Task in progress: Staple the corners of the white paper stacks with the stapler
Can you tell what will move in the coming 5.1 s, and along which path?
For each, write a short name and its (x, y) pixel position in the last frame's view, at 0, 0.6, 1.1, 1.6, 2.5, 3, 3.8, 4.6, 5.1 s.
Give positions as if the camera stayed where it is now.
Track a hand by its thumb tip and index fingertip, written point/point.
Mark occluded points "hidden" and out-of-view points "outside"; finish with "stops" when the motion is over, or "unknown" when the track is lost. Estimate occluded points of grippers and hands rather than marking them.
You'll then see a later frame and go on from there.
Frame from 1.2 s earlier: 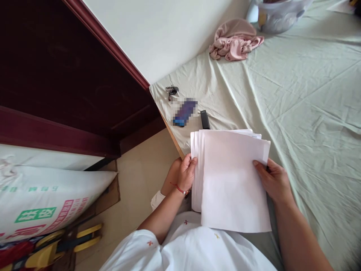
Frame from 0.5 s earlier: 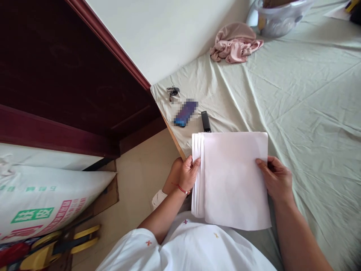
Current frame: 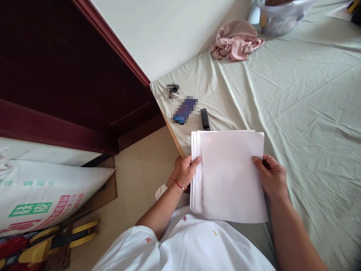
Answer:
stack of white paper: (228, 175) (229, 175) (230, 176) (208, 155) (207, 135) (221, 132) (215, 142) (226, 145) (240, 148)
left hand: (201, 156)/(204, 155) (203, 158)/(203, 160) (208, 162)/(206, 162) (189, 149)/(186, 148) (189, 145)/(187, 140) (185, 143)/(179, 130) (187, 156)/(187, 142) (194, 145)/(195, 151) (200, 156)/(195, 156)
right hand: (253, 158)/(253, 159) (254, 157)/(255, 160) (255, 157)/(256, 162) (251, 157)/(255, 156) (240, 162)/(235, 154) (249, 157)/(250, 152) (239, 157)/(240, 140) (246, 157)/(249, 152) (254, 156)/(257, 145)

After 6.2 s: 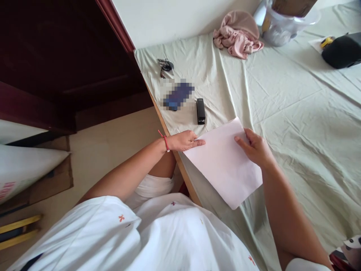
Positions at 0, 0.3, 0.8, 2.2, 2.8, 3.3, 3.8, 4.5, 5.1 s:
stack of white paper: (227, 162) (221, 162) (222, 158) (226, 157) (221, 149) (221, 149) (221, 150) (220, 146) (220, 145)
black stapler: (201, 111) (201, 111) (201, 110) (200, 110) (196, 105) stops
left hand: (209, 145)/(189, 146) (194, 128)/(194, 127) (201, 109)/(203, 108) (203, 116)/(204, 116) (203, 102)/(203, 110) (202, 116)/(197, 118) (198, 117)/(192, 121) (196, 117)/(196, 120) (196, 115)/(190, 118)
right hand: (236, 137)/(236, 136) (234, 134)/(235, 141) (237, 133)/(238, 139) (244, 134)/(245, 140) (246, 134)/(246, 137) (242, 137)/(246, 136) (243, 136)/(246, 138) (245, 134)/(245, 135) (244, 134)/(246, 134)

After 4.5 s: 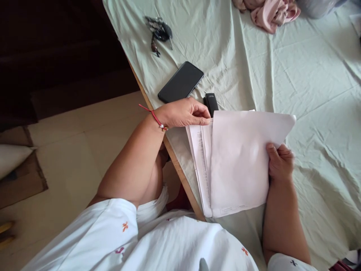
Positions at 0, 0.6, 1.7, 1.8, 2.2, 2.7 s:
left hand: (211, 125)/(209, 126) (211, 121)/(201, 124) (217, 124)/(201, 126) (217, 126)/(201, 126) (213, 127)/(198, 128) (213, 128)/(198, 129)
right hand: (267, 145)/(265, 144) (266, 145)/(266, 143) (270, 143)/(268, 141) (268, 143)/(267, 141) (272, 143)/(271, 144) (271, 149)/(274, 153)

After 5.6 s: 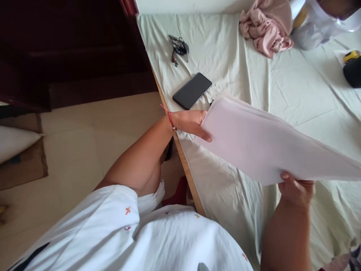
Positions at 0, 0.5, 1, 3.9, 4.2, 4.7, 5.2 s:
stack of white paper: (265, 143) (262, 157) (270, 141) hidden (241, 168) (246, 180) (236, 151)

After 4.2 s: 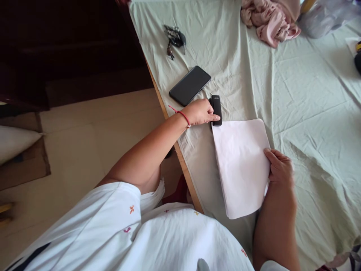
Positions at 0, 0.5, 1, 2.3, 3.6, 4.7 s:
stack of white paper: (241, 166) (247, 178) (236, 149) (237, 150) (232, 149) (234, 116)
black stapler: (217, 111) (215, 111) (210, 104) stops
left hand: (218, 119)/(205, 120) (220, 116)/(206, 125) (215, 112)/(204, 120) (208, 118)/(205, 115) (213, 110)/(207, 116) (209, 101)/(205, 103)
right hand: (263, 149)/(265, 151) (270, 161)/(272, 163) (264, 144)/(261, 148) (260, 146)/(267, 150) (255, 148)/(258, 147) (261, 151)/(272, 141)

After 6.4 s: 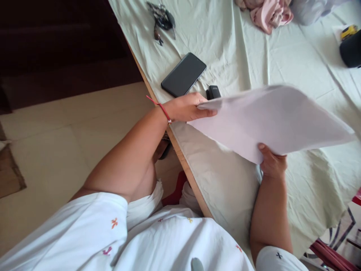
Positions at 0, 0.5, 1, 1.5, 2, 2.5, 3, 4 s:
stack of white paper: (265, 120) (238, 146) (236, 165) (241, 161) (241, 157) (241, 157) (242, 160) (238, 160)
black stapler: (213, 93) (213, 93) (213, 93) (213, 93) (217, 106) (216, 104) (217, 103) (214, 102)
right hand: (258, 145)/(269, 137) (271, 161)/(287, 153) unknown

